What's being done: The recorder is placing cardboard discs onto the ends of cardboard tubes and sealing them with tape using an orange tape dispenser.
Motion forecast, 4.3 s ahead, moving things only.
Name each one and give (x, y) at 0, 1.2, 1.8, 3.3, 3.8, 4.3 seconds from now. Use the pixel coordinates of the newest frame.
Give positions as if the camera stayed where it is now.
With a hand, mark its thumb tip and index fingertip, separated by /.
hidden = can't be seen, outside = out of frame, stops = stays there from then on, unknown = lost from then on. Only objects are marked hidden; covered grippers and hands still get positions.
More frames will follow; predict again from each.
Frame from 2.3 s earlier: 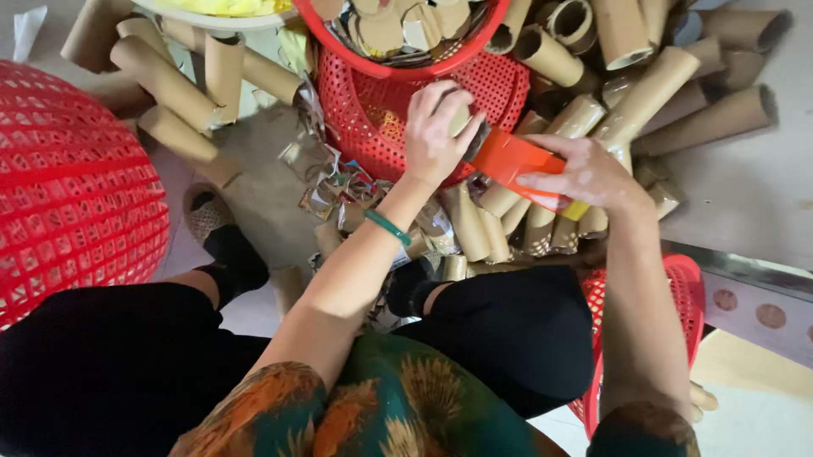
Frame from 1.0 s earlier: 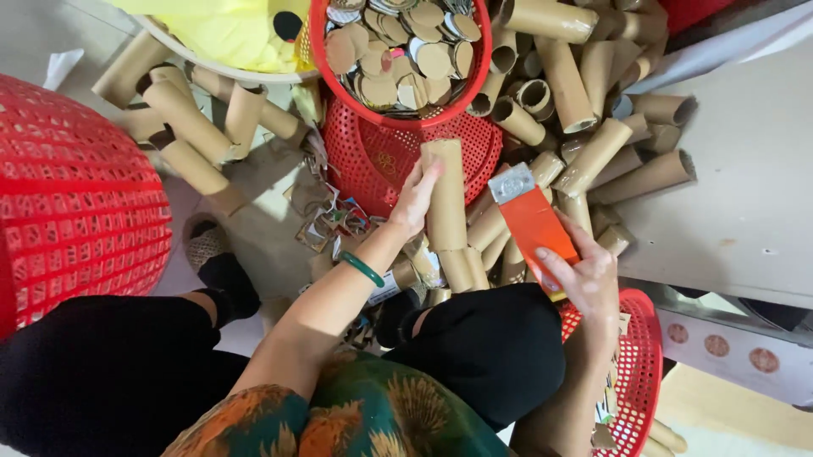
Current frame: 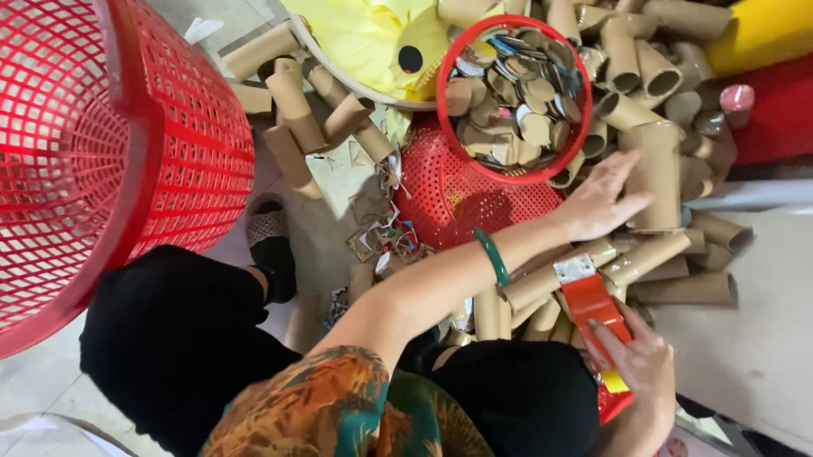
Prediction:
orange tape dispenser: (592, 311) (562, 274) (557, 321) (556, 327) (559, 333) (561, 323)
brown cardboard tube: (347, 121) (400, 125) (529, 224) (571, 225) stops
left hand: (649, 197)/(634, 153) (420, 132)/(385, 107) (524, 245)/(526, 203) (535, 235)/(552, 189) (532, 208)/(529, 202) (534, 206)/(533, 201)
right hand: (599, 338)/(601, 312) (568, 295)/(580, 262) (554, 343)/(582, 318) (549, 355)/(579, 328) (551, 363)/(582, 334) (554, 354)/(583, 325)

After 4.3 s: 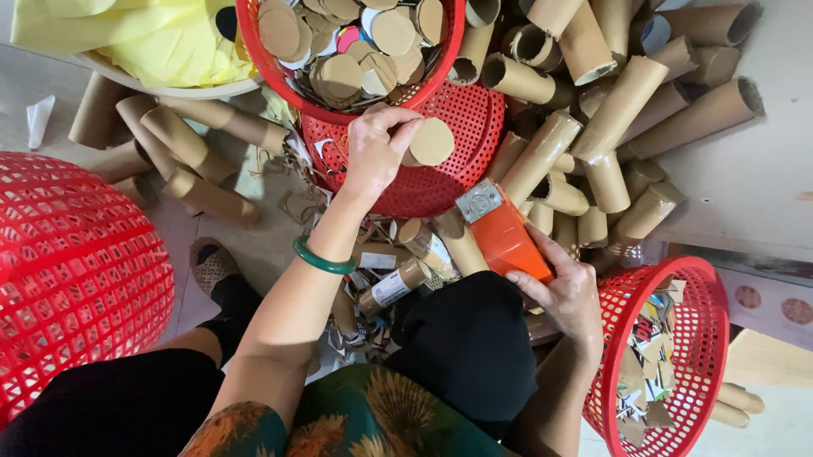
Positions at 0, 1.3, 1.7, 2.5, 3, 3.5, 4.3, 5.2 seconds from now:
orange tape dispenser: (504, 236) (561, 211) (487, 181) (483, 189) (510, 203) (479, 213) (491, 185) (475, 214)
brown cardboard tube: (418, 151) (418, 151) (418, 151) (418, 149) (414, 141) (419, 143) (419, 143) (440, 133)
brown cardboard disc: (431, 141) (425, 134) (425, 134) (423, 140) (422, 132) (425, 135) (425, 135) (444, 127)
left hand: (417, 122)/(415, 116) (357, 66)/(383, 88) (400, 120)/(398, 122) (449, 149)/(416, 119) (427, 164)/(413, 95) (415, 150)/(423, 149) (412, 125)/(398, 100) (471, 143)/(436, 104)
right hand: (507, 275)/(531, 226) (584, 240)/(586, 190) (493, 199)/(500, 163) (478, 226)/(487, 182) (523, 229)/(531, 183) (505, 243)/(498, 190) (498, 206)/(504, 166) (471, 242)/(490, 201)

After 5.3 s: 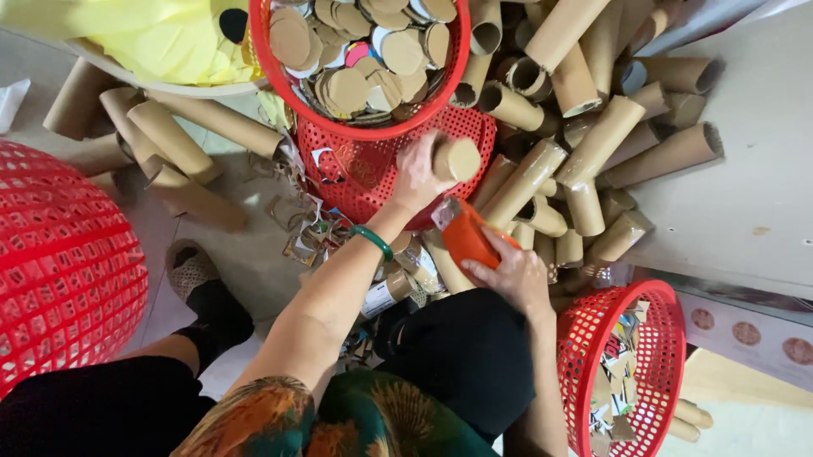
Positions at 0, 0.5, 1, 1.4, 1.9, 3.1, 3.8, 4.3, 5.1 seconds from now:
orange tape dispenser: (467, 235) (482, 251) (467, 251) (445, 198) (474, 193) (484, 238) (482, 243) (489, 244) (497, 253)
brown cardboard tube: (450, 160) (447, 154) outside outside hidden hidden hidden hidden hidden
long cardboard tube: (218, 123) (218, 123) (218, 123) (218, 123) (209, 97) (423, 150) (432, 152) stops
cardboard disc with black underside: hidden hidden hidden hidden hidden hidden hidden (413, 88) (445, 146)
left hand: (461, 173)/(439, 128) (440, 205)/(419, 164) (443, 161)/(441, 138) (295, 157)/(288, 155) (276, 118)/(247, 133) (411, 172)/(397, 141) (403, 85)/(400, 45) (385, 70)/(390, 57) (452, 188)/(454, 145)
right hand: (465, 264)/(485, 226) (483, 280)/(503, 244) (503, 261)/(491, 245) (450, 224)/(452, 202) (484, 205)/(483, 184) (489, 260)/(495, 235) (485, 271)/(495, 240) (494, 272)/(511, 240) (499, 284)/(519, 248)

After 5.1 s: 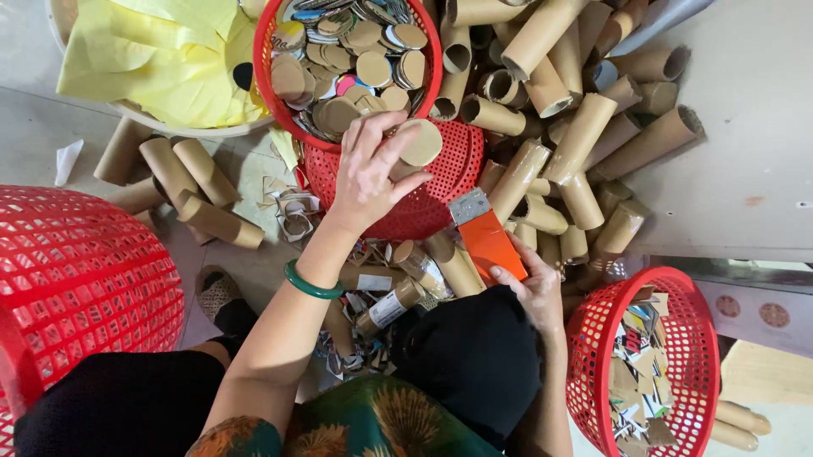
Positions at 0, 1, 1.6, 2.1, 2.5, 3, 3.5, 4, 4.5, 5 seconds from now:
orange tape dispenser: (488, 241) (499, 219) (579, 203) (485, 175) (485, 171) (495, 182) (536, 206) (507, 208) (506, 180) (492, 187)
long cardboard tube: (409, 155) (409, 155) (409, 155) (409, 155) (405, 138) (411, 142) (427, 147) (427, 147) (427, 147) (434, 133)
cardboard disc with black underside: (418, 141) (417, 127) (417, 127) (417, 127) (409, 123) (417, 128) (435, 130) (435, 130) (435, 130) (442, 124)
left hand: (426, 174)/(417, 132) (424, 145)/(440, 137) (355, 74)/(357, 78) (393, 123)/(386, 103) (430, 140)/(397, 102) (427, 152)/(405, 101) (385, 149)/(385, 138) (403, 135)/(403, 133) (384, 130)/(384, 126) (458, 118)/(448, 100)
right hand: (492, 269)/(509, 235) (531, 271)/(528, 208) (599, 228)/(596, 177) (488, 191)/(496, 158) (468, 211)/(485, 155) (471, 219)/(489, 168) (557, 236)/(555, 192) (540, 247)/(530, 190) (513, 197)/(516, 162) (488, 210)/(498, 168)

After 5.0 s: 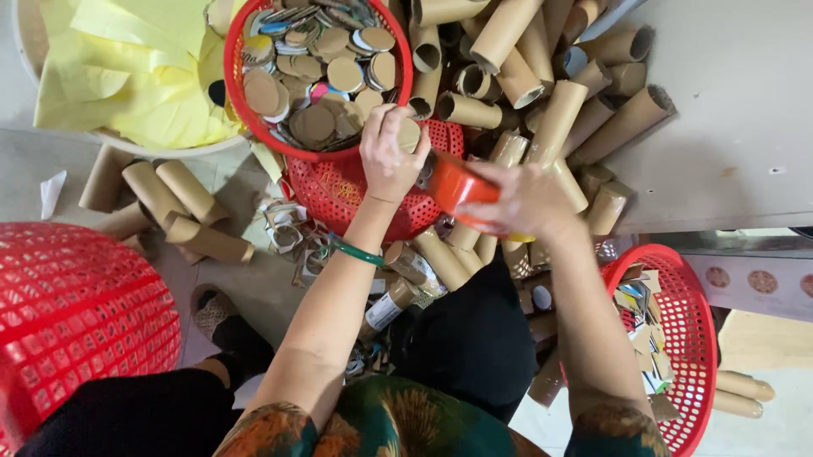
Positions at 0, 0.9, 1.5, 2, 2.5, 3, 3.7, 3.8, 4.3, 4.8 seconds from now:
orange tape dispenser: (462, 190) (466, 255) (453, 267) (456, 251) (454, 231) (453, 226) (474, 220) (475, 222) (456, 222) (454, 223)
long cardboard tube: (400, 142) (420, 162) (567, 69) (540, 86) stops
short cardboard tube: (210, 241) (210, 241) (210, 241) (210, 241) (186, 252) (209, 237) (360, 181) (365, 184) (369, 189) (362, 192)
left hand: (422, 125)/(409, 109) (412, 218)/(393, 194) (448, 189)/(426, 138) (323, 224)/(311, 219) (251, 241)/(221, 267) (270, 227)/(247, 243) (378, 201)/(354, 171) (382, 202)/(358, 172) (371, 206)/(353, 175) (320, 132)/(312, 118)
right hand: (460, 214)/(467, 171) (472, 273)/(487, 245) (462, 290)/(471, 259) (462, 275)/(470, 244) (459, 241)/(464, 225) (463, 234)/(465, 225) (515, 250)/(519, 237) (507, 250)/(512, 237) (463, 242)/(473, 221) (461, 243)/(468, 220)

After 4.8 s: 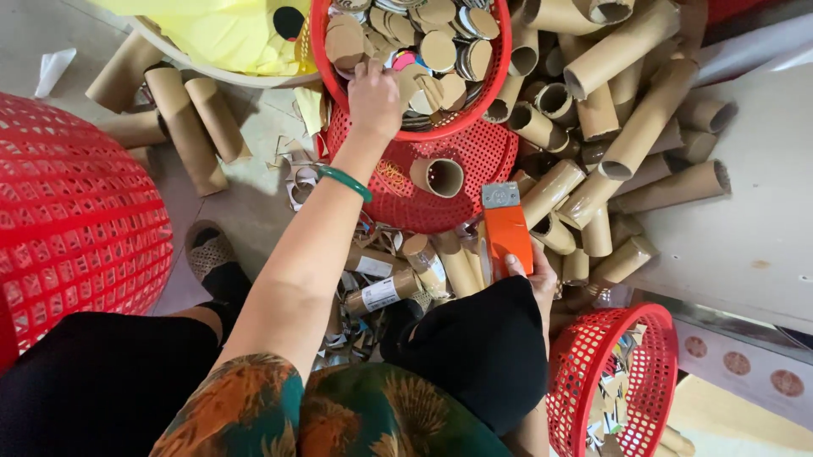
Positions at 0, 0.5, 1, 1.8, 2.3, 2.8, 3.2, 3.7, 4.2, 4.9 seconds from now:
orange tape dispenser: (506, 232) (514, 231) (514, 235) (516, 237) (498, 230) (499, 219) (503, 222) (496, 216) (507, 218) (529, 203)
short cardboard tube: (436, 176) (436, 176) (436, 176) (436, 176) (436, 176) (436, 176) (436, 176) (442, 172) (441, 167) (423, 165)
blue cardboard disc: hidden (440, 158) (454, 161) (449, 173) (461, 165) (461, 165) (461, 165) (453, 162) (453, 158) (433, 159)
left hand: (392, 93)/(389, 75) (423, 137)/(423, 128) (431, 159)/(429, 151) (431, 160)/(428, 150) (449, 156)/(457, 156) (417, 146)/(416, 146) (430, 148)/(410, 161) (460, 179)/(437, 138) (441, 179)/(443, 128) (425, 146)/(425, 124)
right hand: (508, 255)/(519, 234) (518, 257)/(530, 233) (515, 262)/(528, 237) (525, 268)/(537, 238) (525, 275)/(529, 221) (511, 244)/(513, 210) (506, 239)/(516, 204) (493, 238)/(508, 201) (503, 238)/(524, 203) (544, 236)/(545, 190)

